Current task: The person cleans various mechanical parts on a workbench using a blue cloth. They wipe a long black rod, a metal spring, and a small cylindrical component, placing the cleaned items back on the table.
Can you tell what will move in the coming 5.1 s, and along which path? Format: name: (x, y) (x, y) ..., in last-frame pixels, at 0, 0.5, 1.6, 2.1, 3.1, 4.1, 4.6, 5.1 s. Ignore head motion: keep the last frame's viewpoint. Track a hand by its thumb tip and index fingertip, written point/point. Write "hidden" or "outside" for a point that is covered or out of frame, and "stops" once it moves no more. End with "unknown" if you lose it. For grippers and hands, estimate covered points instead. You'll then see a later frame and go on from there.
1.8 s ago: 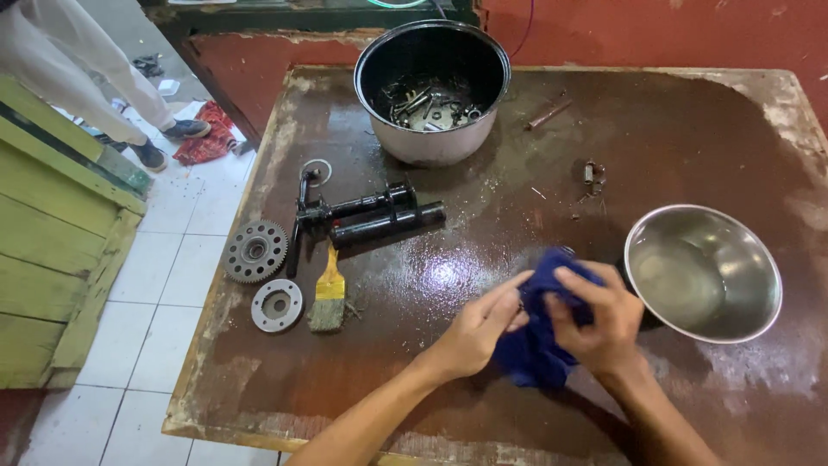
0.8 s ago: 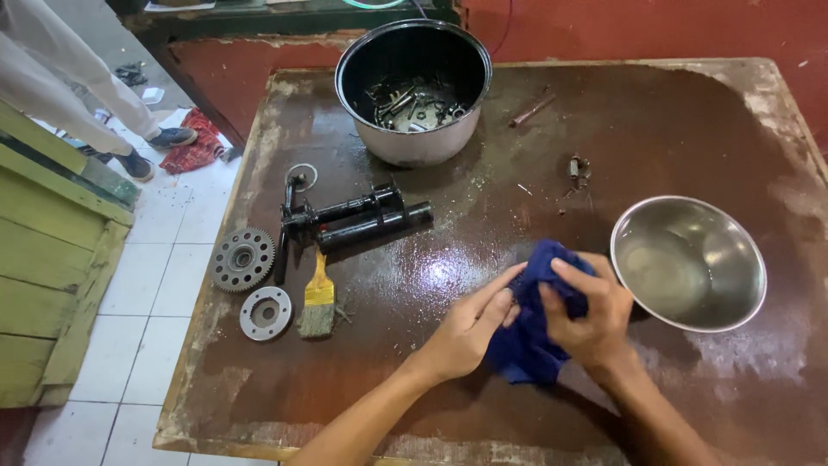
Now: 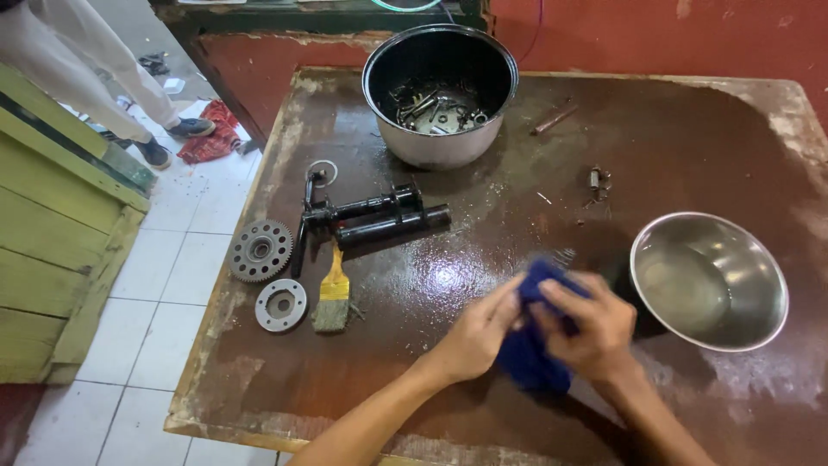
blue cloth: (538, 329) (539, 330) (558, 319) (551, 321) (560, 318) (546, 330) (542, 334) (544, 342)
long metal coil spring: hidden hidden hidden (525, 282) (277, 355) (289, 348) stops
left hand: (516, 296)/(533, 272) (526, 297)/(543, 271) (515, 297)/(535, 276) (494, 299)/(511, 273) (282, 362)/(271, 355) (315, 246)/(300, 225) (347, 255)/(317, 207) (343, 234)/(316, 201)
right hand: (538, 305)/(552, 284) (546, 301)/(560, 282) (551, 290)/(567, 272) (566, 280)/(582, 260) (589, 296)/(593, 282) (566, 310)/(567, 283) (555, 309)/(561, 291) (549, 319)/(557, 296)

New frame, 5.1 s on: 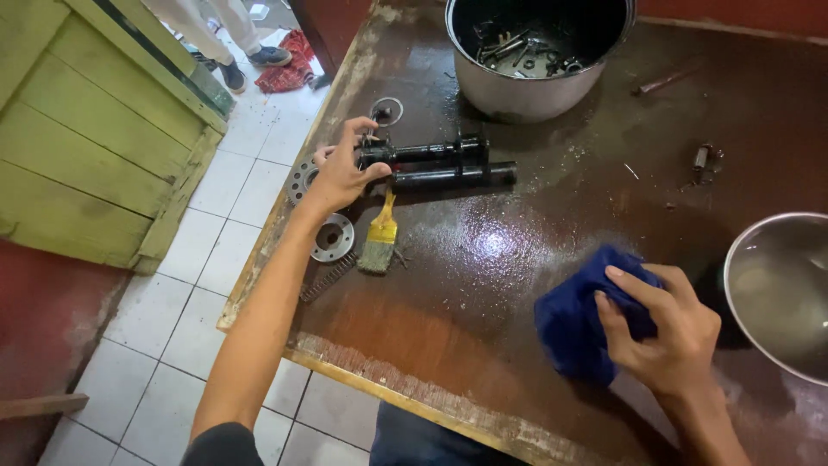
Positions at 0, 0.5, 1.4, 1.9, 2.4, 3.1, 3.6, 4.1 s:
blue cloth: (590, 315) (605, 299) (635, 287) (618, 284) (603, 291) (626, 276) (619, 279) (594, 298)
small metal cylinder: (701, 158) (701, 158) (673, 150) (654, 145) (579, 218) hidden hidden (553, 256)
left hand: (394, 169)/(372, 131) (438, 191)/(443, 153) (680, 150)/(683, 107) (650, 124)/(672, 133) (589, 188)/(629, 183) (575, 210)/(613, 201) (567, 201)/(604, 187) (569, 193)/(610, 185)
right hand: (601, 292)/(617, 268) (582, 292)/(597, 266) (584, 313)/(614, 286) (598, 294)/(631, 267) (619, 255)/(643, 229) (549, 297)/(554, 279) (557, 278)/(570, 244) (581, 251)/(607, 227)

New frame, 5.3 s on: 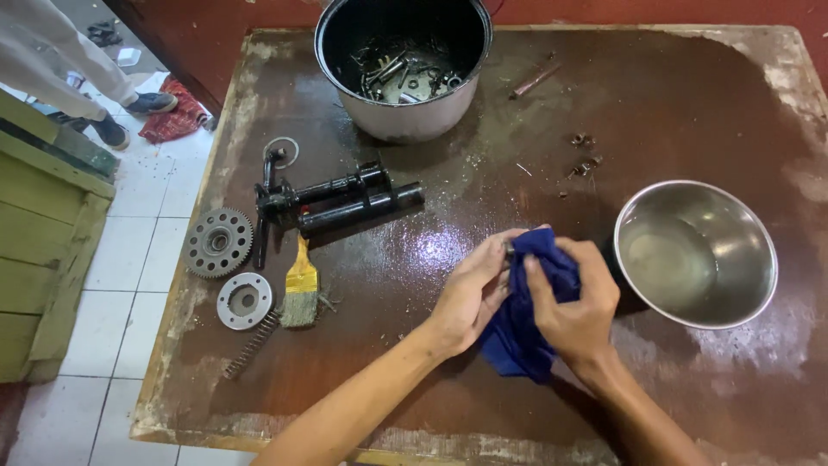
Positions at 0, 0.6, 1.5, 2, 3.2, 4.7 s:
small metal cylinder: (510, 247) (491, 267) (499, 260) (504, 257) (503, 268) hidden
left hand: (496, 242)/(528, 236) (478, 233)/(519, 221) (486, 248)/(510, 252) (487, 251)/(519, 244) (491, 256)/(526, 232) (478, 243)/(519, 231)
right hand: (534, 257)/(555, 241) (517, 264)/(538, 245) (506, 283)/(525, 265) (513, 299)/(508, 273) (518, 274)/(529, 248) (512, 282)/(522, 255)

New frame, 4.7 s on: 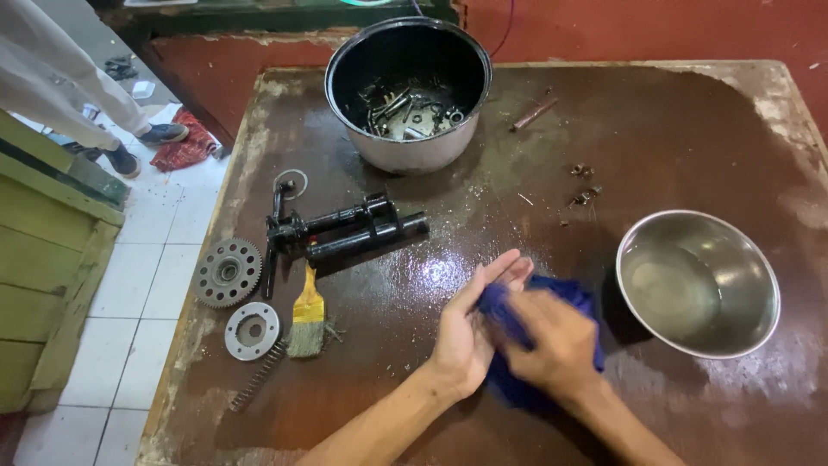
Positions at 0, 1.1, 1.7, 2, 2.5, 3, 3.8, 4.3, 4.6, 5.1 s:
blue cloth: (530, 334) (525, 338) (525, 339) (524, 341) (532, 332) (538, 314) (534, 321) (539, 318) (537, 321) (530, 338)
small metal cylinder: hidden (478, 301) (479, 299) (488, 298) (480, 302) (472, 305) (496, 278) (496, 282) (495, 282) hidden
left hand: (476, 267)/(515, 255) (467, 260)/(507, 245) (473, 259)/(512, 246) (478, 259)/(517, 248) (460, 260)/(497, 252) (456, 256)/(486, 248) (477, 269)/(504, 253) (478, 271)/(505, 256) (480, 272)/(508, 256) (488, 269)/(519, 252)
right hand: (510, 305)/(518, 278) (497, 310)/(507, 288) (502, 303)/(513, 280) (514, 293)/(525, 270) (494, 337)/(489, 304) (474, 350)/(479, 323) (499, 320)/(502, 301) (495, 321)/(500, 299) (491, 324)/(497, 300) (514, 289)/(527, 270)

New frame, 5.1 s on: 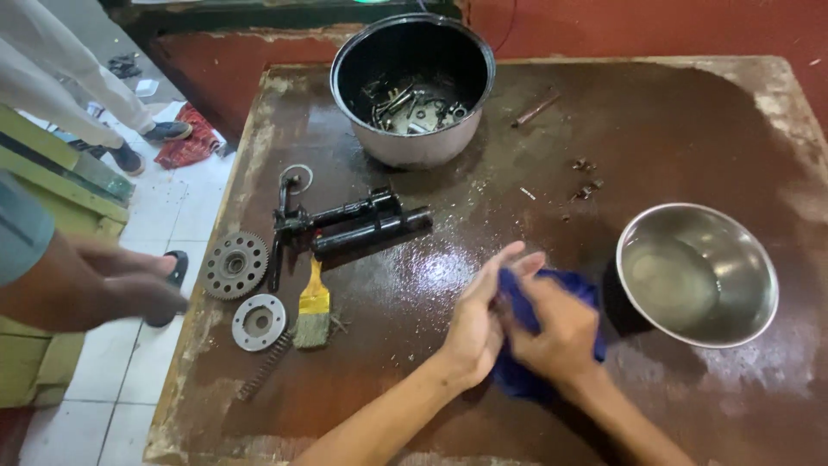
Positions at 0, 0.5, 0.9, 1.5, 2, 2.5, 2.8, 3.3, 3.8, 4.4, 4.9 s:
blue cloth: (533, 331) (532, 332) (532, 332) (533, 331) (532, 328) (546, 316) (546, 316) (533, 332) stops
right hand: (516, 284)/(530, 264) (504, 294)/(516, 273) (511, 288)/(524, 273) (518, 286)/(530, 267) (509, 303)/(514, 281) (505, 317)/(513, 291) (509, 311)/(515, 284) (526, 286)/(539, 267) (507, 318)/(510, 291) (504, 320)/(504, 296) (519, 286)/(536, 269)

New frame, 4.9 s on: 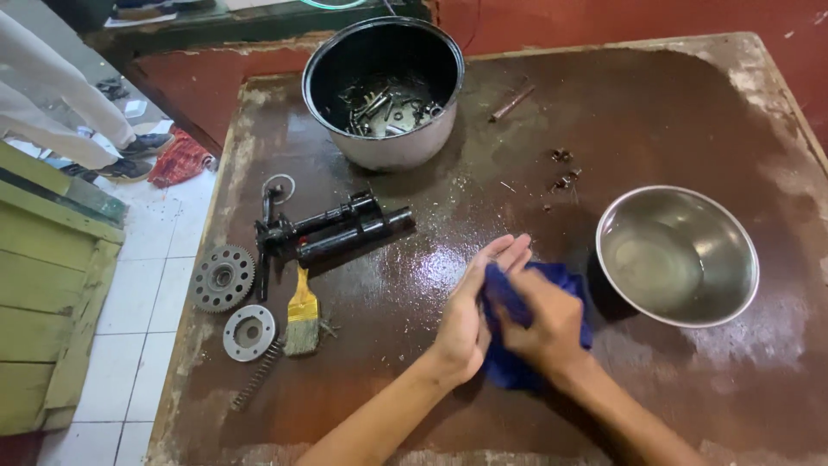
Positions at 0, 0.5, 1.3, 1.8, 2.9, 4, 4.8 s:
small metal cylinder: hidden hidden (489, 259) hidden hidden (245, 223) (245, 223)
small dark metal fitting: (563, 183) (563, 183) (563, 183) (563, 183) (563, 183) (501, 227) hidden
left hand: (479, 261)/(509, 240) (481, 262)/(514, 242) (471, 255)/(505, 238) (367, 234)/(396, 221) (297, 146)/(275, 118) (492, 220)/(514, 214) (455, 245)/(481, 227)
right hand: (502, 282)/(517, 264) (501, 295)/(503, 269) (486, 305)/(493, 278) (514, 276)/(529, 258) (496, 295)/(510, 277) (527, 270)/(542, 252) (474, 313)/(468, 280)

